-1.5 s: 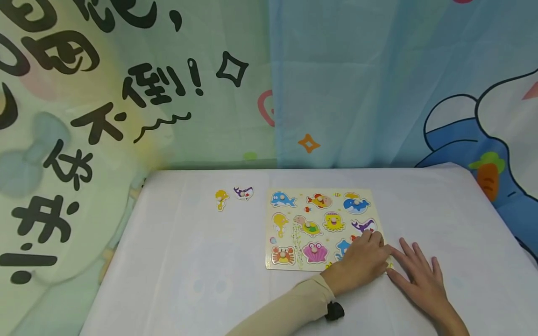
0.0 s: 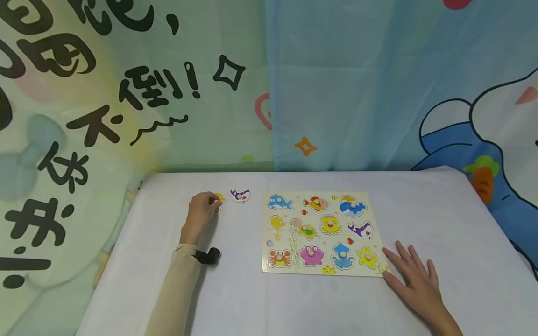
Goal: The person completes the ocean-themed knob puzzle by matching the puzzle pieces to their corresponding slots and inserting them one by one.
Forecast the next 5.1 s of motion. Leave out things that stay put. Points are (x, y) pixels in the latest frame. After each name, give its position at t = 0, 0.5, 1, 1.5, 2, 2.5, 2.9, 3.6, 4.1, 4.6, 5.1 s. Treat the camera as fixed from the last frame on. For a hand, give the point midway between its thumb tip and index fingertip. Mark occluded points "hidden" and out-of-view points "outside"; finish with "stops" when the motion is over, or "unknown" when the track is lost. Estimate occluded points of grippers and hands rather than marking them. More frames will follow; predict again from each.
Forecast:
yellow seahorse puzzle piece: (219, 201) (263, 221) (278, 228) stops
purple whale puzzle piece: (240, 195) (240, 195) (240, 195) (240, 195) (240, 195) (240, 195) (240, 195) (243, 195) (243, 195) (255, 193) (340, 226)
left hand: (233, 200) (276, 219) (291, 227) (291, 226) (290, 227) (291, 226) (275, 205) (252, 195) (251, 196) (262, 195) (342, 224)

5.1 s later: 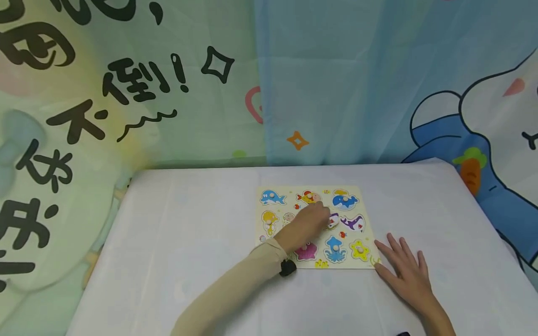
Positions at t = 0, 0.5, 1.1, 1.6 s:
purple whale puzzle piece: (332, 220) (360, 222) stops
left hand: (335, 218) (364, 225) stops

